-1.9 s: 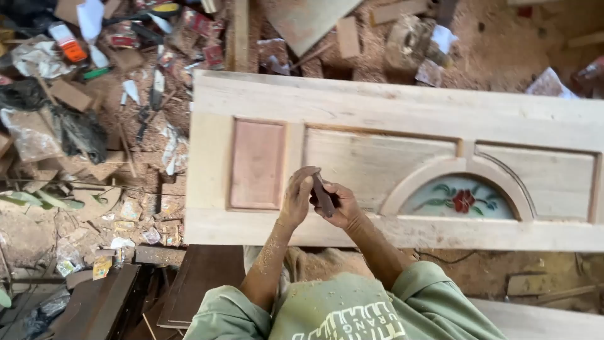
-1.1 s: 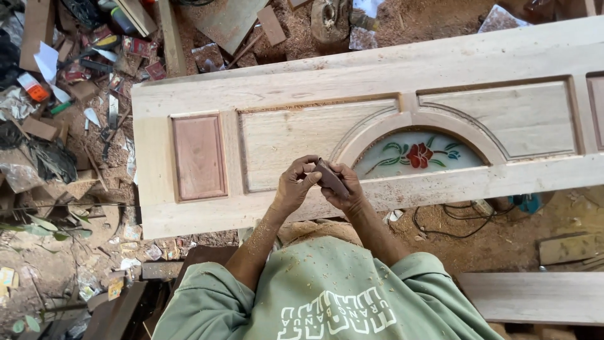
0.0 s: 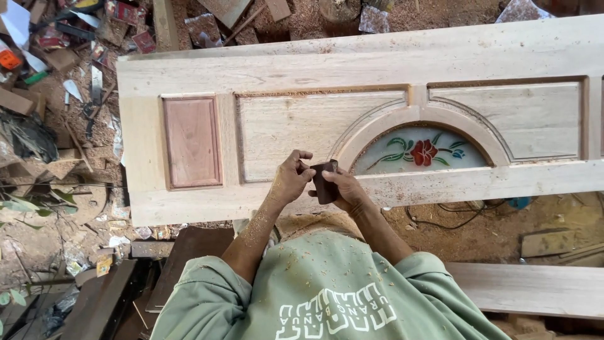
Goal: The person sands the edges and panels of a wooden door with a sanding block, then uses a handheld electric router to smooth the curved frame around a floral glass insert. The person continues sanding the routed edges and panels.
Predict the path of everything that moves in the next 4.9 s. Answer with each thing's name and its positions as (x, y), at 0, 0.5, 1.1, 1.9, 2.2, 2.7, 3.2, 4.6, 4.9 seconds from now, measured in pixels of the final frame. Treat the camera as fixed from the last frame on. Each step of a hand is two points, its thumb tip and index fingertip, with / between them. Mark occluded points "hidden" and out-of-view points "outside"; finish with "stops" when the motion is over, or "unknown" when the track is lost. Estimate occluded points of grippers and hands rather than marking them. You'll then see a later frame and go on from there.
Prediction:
folded dark brown sandpaper: (326, 183) (341, 163) (335, 161) (317, 150) (318, 153) (314, 158) (325, 164) (404, 103) (395, 106)
left hand: (312, 172)/(310, 157) (292, 160)/(289, 149) (331, 182)/(330, 154) (308, 159)/(312, 154) (308, 161)/(311, 163) (303, 150)/(313, 167) (317, 158)/(318, 150) (217, 158)/(200, 155) (216, 156)/(198, 155)
right hand: (323, 173)/(318, 168) (344, 151)/(337, 150) (334, 142)/(334, 148) (325, 146)/(327, 139) (324, 149)/(329, 146) (317, 171)/(318, 154) (330, 164)/(320, 152) (400, 107)/(405, 106) (390, 108)/(398, 110)

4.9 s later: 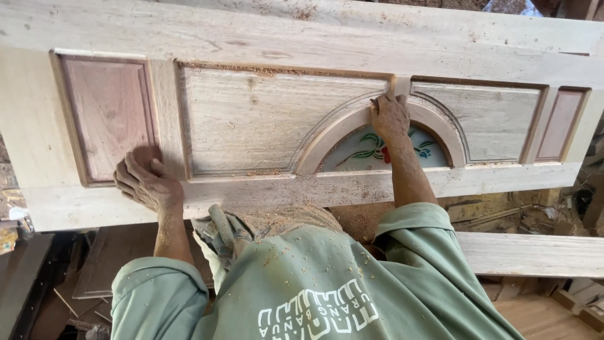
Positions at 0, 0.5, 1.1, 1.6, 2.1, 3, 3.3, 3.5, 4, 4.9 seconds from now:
folded dark brown sandpaper: (377, 103) (328, 129) (304, 160) (262, 181) (234, 183) (163, 58) (172, 52) (191, 56) (203, 58) (368, 80)
left hand: (156, 159)/(129, 154) (153, 158)/(127, 155) (158, 160)/(131, 157) (156, 162)/(134, 154) (75, 125)/(44, 107) (29, 43)/outside (26, 27)/outside (26, 25)/outside (35, 23)/outside (70, 19)/outside
right hand: (371, 104)/(379, 107) (325, 138)/(327, 134) (304, 172)/(305, 166) (256, 188)/(259, 182) (232, 190)/(233, 182) (159, 54)/(168, 53) (170, 49)/(178, 51) (188, 52)/(197, 56) (201, 55)/(208, 60) (362, 78)/(362, 82)

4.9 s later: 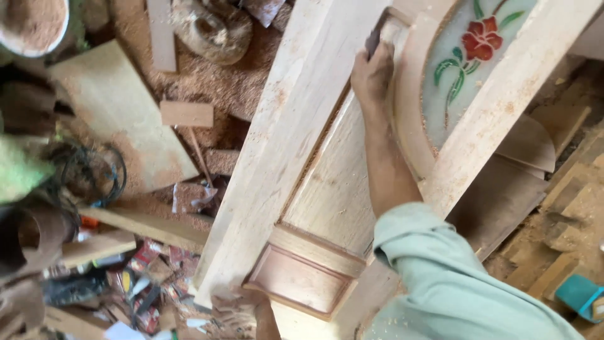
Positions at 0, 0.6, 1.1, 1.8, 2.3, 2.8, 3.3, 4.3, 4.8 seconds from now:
folded dark brown sandpaper: (373, 42) (285, 257) (345, 271) (328, 335) (292, 324) (250, 296) (268, 267) (482, 197) outside
left hand: (230, 268)/(209, 265) (240, 286)/(217, 302) (237, 287)/(222, 294) (233, 314)/(220, 315) (230, 315)/(217, 319) (235, 306)/(220, 310) (230, 313)/(221, 316) (271, 275)/(248, 281) (336, 63)/(318, 53)
right hand: (367, 51)/(371, 49) (290, 255)/(283, 254) (364, 278)/(350, 278) (331, 338)/(325, 333) (291, 324)/(287, 319) (256, 301)/(248, 294) (274, 267)/(273, 264) (490, 202)/(491, 190) outside

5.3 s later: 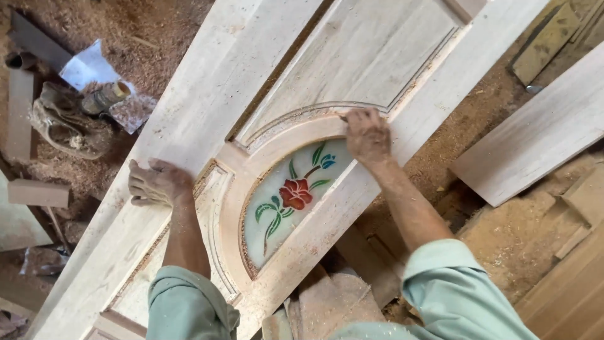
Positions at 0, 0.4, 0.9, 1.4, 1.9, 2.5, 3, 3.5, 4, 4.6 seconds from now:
folded dark brown sandpaper: (345, 118) (361, 119) (244, 166) (224, 141) (228, 136) (224, 135) (248, 96) (282, 51) outside outside
left hand: (148, 161)/(135, 163) (150, 161)/(135, 163) (147, 158)/(133, 160) (152, 160)/(137, 160) (151, 158)/(138, 159) (152, 157)/(139, 158) (149, 157)/(139, 157) (151, 153)/(137, 154) (145, 154)/(142, 159) (188, 74)/(172, 90)
right hand: (353, 125)/(350, 124) (365, 127)/(363, 122) (250, 171)/(246, 169) (220, 146)/(223, 141) (223, 140)/(226, 133) (220, 143)/(226, 131) (243, 99)/(250, 93) (277, 58)/(292, 46) outside outside

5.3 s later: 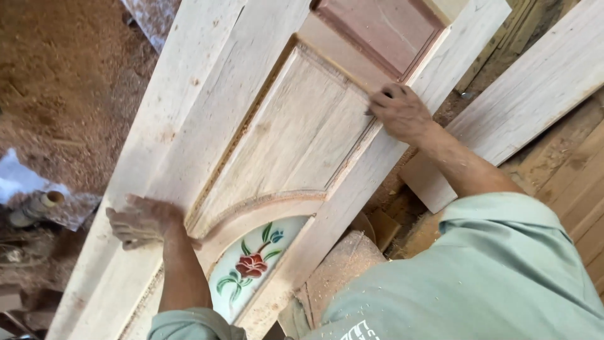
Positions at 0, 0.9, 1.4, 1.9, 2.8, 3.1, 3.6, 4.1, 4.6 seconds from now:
folded dark brown sandpaper: (372, 110) (355, 185) (401, 91) (318, 24) (314, 24) (393, 91) (303, 16) outside outside
left hand: (123, 198)/(109, 209) (122, 211)/(113, 222) (159, 138)/(134, 146) (188, 81)/(161, 89) (194, 73)/(169, 84) (192, 77)/(167, 88) stops
right hand: (378, 110)/(375, 107) (351, 190)/(344, 182) (407, 95)/(399, 86) (325, 38)/(316, 23) (321, 32)/(317, 21) (397, 100)/(393, 94) (302, 34)/(308, 9) outside outside

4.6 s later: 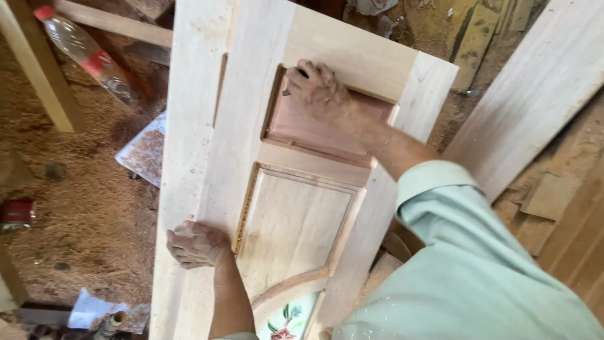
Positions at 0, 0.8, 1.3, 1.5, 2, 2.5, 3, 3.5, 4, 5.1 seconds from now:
folded dark brown sandpaper: (291, 85) (378, 168) (390, 178) (395, 183) (383, 269) (361, 299) (363, 286) (361, 289) (397, 329) outside
wooden door with floral glass insert: (245, 326) (245, 326) (245, 326) (245, 326) (245, 326) (246, 325) (246, 315) (239, 316) outside (232, 338)
left hand: (185, 222)/(170, 231) (187, 222)/(172, 230) (189, 225)/(172, 236) (188, 223)/(171, 236) outside outside outside outside outside outside
right hand: (300, 86)/(295, 83) (383, 174)/(378, 173) (392, 154)/(382, 152) (388, 186)/(387, 178) (371, 258)/(374, 255) (354, 289)/(351, 277) (353, 277)/(348, 264) (355, 284)/(351, 268) (395, 331)/(391, 306) outside

